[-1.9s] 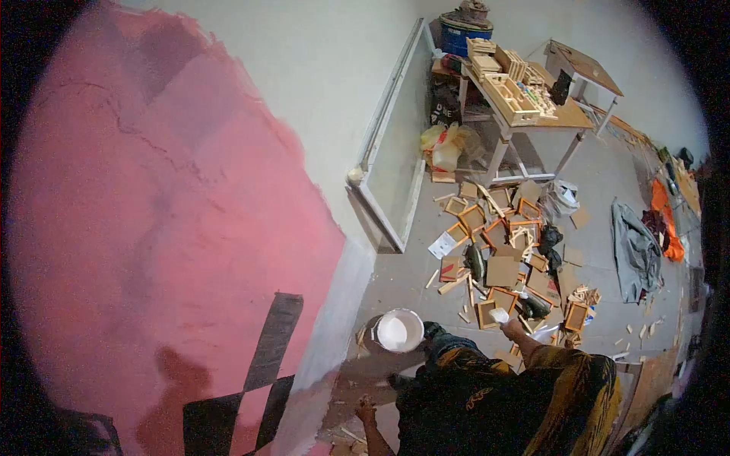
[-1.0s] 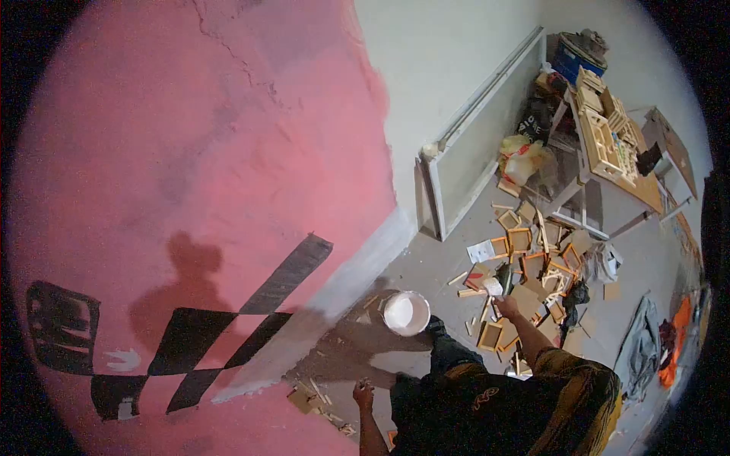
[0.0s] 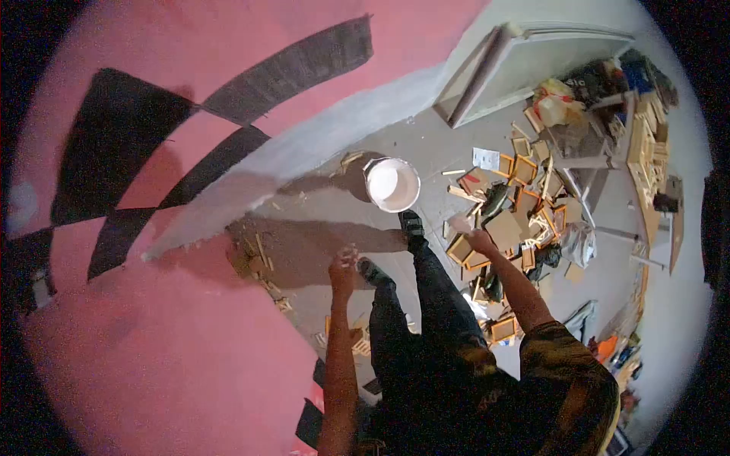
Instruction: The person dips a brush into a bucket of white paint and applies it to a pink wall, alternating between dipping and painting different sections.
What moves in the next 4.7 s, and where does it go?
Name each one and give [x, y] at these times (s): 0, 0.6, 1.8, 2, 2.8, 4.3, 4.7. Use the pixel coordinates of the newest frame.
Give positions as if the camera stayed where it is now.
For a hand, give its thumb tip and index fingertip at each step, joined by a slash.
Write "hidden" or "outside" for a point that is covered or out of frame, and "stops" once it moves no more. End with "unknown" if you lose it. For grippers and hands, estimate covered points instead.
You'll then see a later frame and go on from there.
paintbrush: [462, 226] [396, 189] [393, 191] [393, 190] [394, 186] [458, 82] [453, 75]
left hand: [354, 256]/[352, 249] [380, 210]/[378, 205] [366, 223]/[365, 219] [368, 226]/[367, 222] [368, 224]/[366, 220] outside outside
right hand: [463, 238]/[467, 236] [398, 192]/[402, 193] [393, 195]/[400, 194] [392, 194]/[399, 193] [400, 196]/[402, 195] [464, 93]/[456, 98] [456, 86]/[451, 89]

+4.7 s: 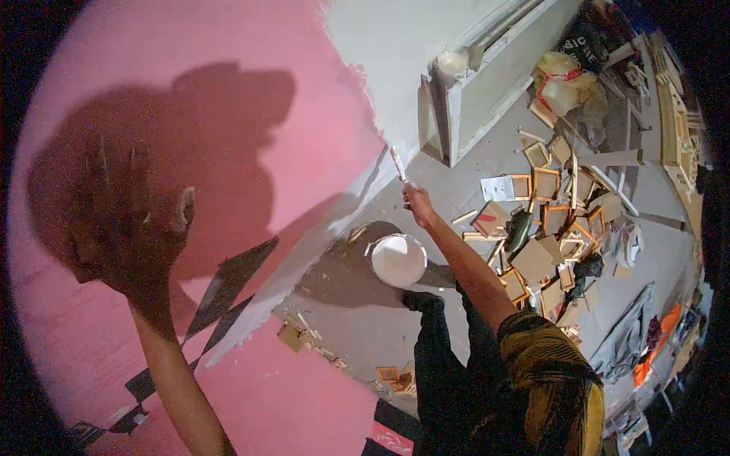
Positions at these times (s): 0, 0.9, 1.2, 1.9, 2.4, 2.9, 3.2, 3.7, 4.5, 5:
paintbrush: [399, 166] [399, 164] [367, 193] [398, 184] [373, 195] [362, 216] [389, 180] [366, 213] [471, 252] [537, 354]
left hand: [164, 168]/[128, 128] [174, 176]/[135, 146] [175, 180]/[136, 151] [176, 190]/[136, 164] [162, 185]/[121, 160] [177, 177]/[134, 143] [182, 173]/[133, 143] [194, 172]/[142, 143] [183, 203]/[133, 166] [353, 383]/[340, 373]
right hand: [405, 184]/[401, 189] [400, 181]/[398, 190] [373, 209]/[374, 213] [393, 199]/[395, 203] [377, 206]/[379, 209] [367, 226]/[365, 226] [385, 199]/[382, 206] [371, 228]/[368, 229] [469, 266]/[469, 264] [527, 365]/[529, 369]

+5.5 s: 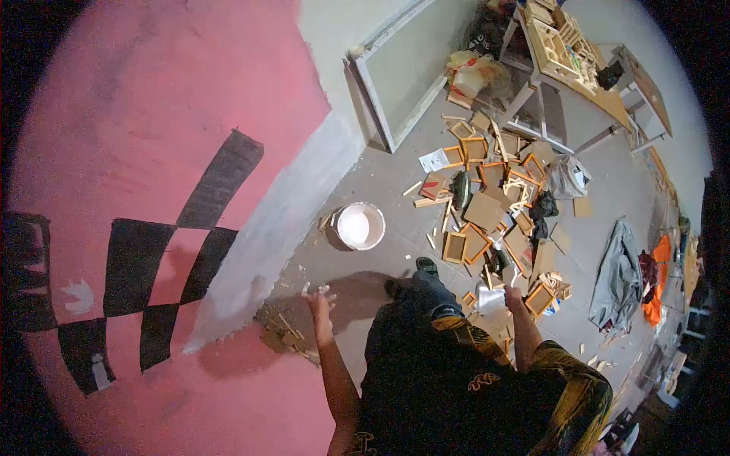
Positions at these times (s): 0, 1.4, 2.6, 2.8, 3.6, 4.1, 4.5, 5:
paintbrush: [509, 278] [394, 224] [384, 219] [426, 216] [511, 246] [510, 248] [490, 239] [405, 248]
left hand: [322, 290]/[310, 285] [339, 286]/[333, 280] [318, 270]/[315, 266] [303, 282]/[299, 275] [340, 280]/[336, 272] [387, 276]/[378, 264] [358, 301]/[348, 298] [287, 355]/[283, 348]
right hand: [504, 284]/[505, 293] [403, 233]/[403, 232] [392, 231]/[391, 229] [426, 227]/[427, 227] [508, 249]/[505, 257] [503, 246]/[501, 251] [486, 237]/[486, 244] [406, 252]/[410, 259]

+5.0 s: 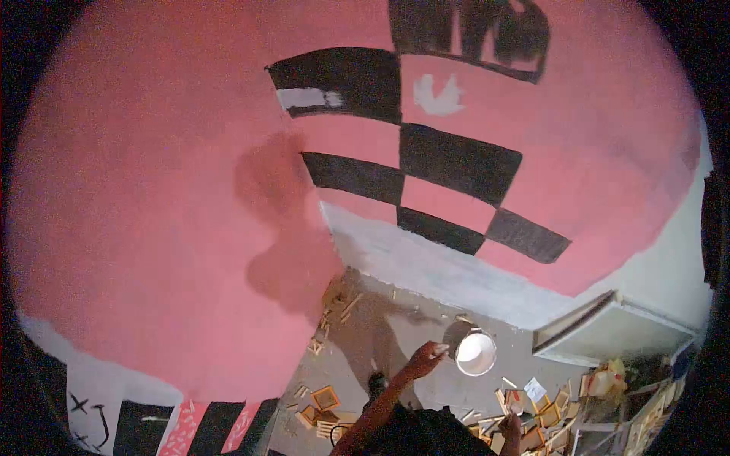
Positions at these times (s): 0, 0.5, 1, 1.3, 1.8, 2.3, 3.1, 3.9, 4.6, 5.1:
paintbrush: [514, 402] [449, 306] [396, 171] [342, 136] [323, 106] [325, 105] [327, 106] [424, 366] outside outside
left hand: [444, 353]/[443, 346] [350, 305]/[354, 299] [343, 233]/[345, 227] [322, 165]/[324, 161] [342, 157]/[339, 138] [340, 160]/[338, 139] [338, 162]/[336, 137] [360, 204]/[375, 190] [444, 282]/[450, 285] [482, 330]/[488, 332]
right hand: [512, 405]/[505, 410] [452, 318]/[448, 321] [400, 188]/[402, 189] [351, 149]/[352, 147] [330, 122]/[333, 113] [326, 119]/[329, 112] [330, 119]/[334, 114] [415, 370]/[407, 376] outside outside

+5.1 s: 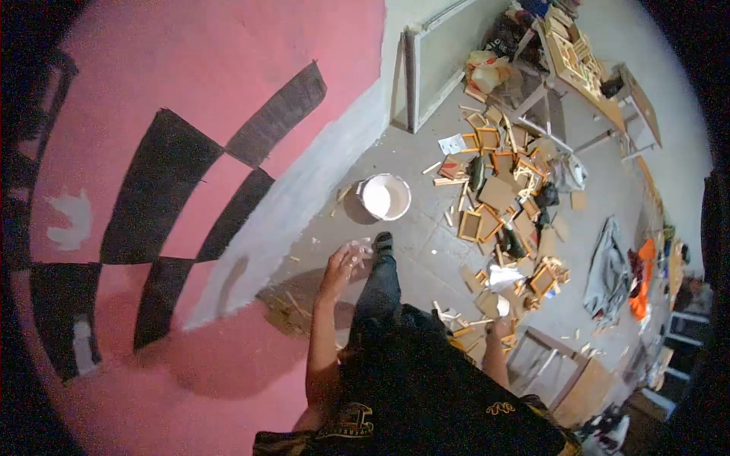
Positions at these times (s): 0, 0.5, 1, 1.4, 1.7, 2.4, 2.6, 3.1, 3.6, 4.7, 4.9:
paintbrush: [503, 308] [535, 275] [510, 164] [435, 140] [415, 189] [391, 199] [391, 200] [393, 193] [390, 186] [401, 84] [395, 82]
left hand: [360, 254]/[365, 243] [435, 150]/[432, 141] [426, 134]/[420, 137] [425, 144]/[423, 147] [401, 175]/[400, 178] [395, 199]/[395, 201] [393, 202]/[394, 204] [393, 215]/[393, 216] [386, 224]/[385, 226] [349, 36]/[354, 27] [356, 37]/[357, 28]
right hand: [495, 315]/[494, 320] [523, 286]/[525, 290] [514, 170]/[515, 174] [450, 147]/[451, 146] [426, 182]/[421, 185] [396, 199]/[398, 198] [395, 201]/[397, 199] [401, 200]/[398, 197] [403, 190]/[399, 188] [408, 90]/[403, 96] [401, 88]/[396, 93]

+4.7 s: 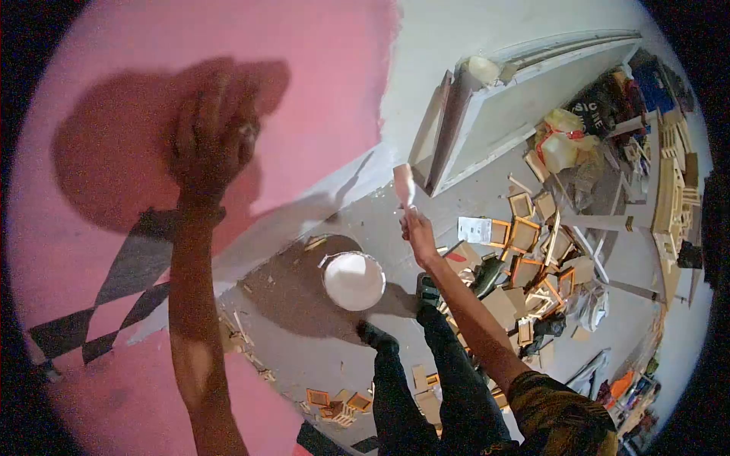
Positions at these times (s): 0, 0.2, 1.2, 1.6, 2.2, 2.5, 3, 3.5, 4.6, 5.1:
paintbrush: [405, 187] [400, 170] [385, 157] [374, 158] [380, 173] [372, 165] [364, 184] [355, 172] [407, 156] [351, 182]
left hand: [242, 111]/[249, 85] [262, 114]/[263, 86] [251, 130]/[248, 94] [241, 164]/[239, 121] [256, 121]/[254, 85] [255, 117]/[255, 86] [263, 111]/[263, 82] [270, 114]/[271, 80] [260, 117]/[260, 79] [263, 118]/[263, 79]
right hand: [411, 208]/[399, 212] [403, 192]/[394, 193] [380, 180]/[373, 180] [374, 177]/[367, 177] [386, 192]/[378, 193] [374, 183]/[367, 186] [370, 200]/[367, 201] [358, 190]/[351, 193] [409, 173]/[403, 175] [366, 199]/[363, 198]

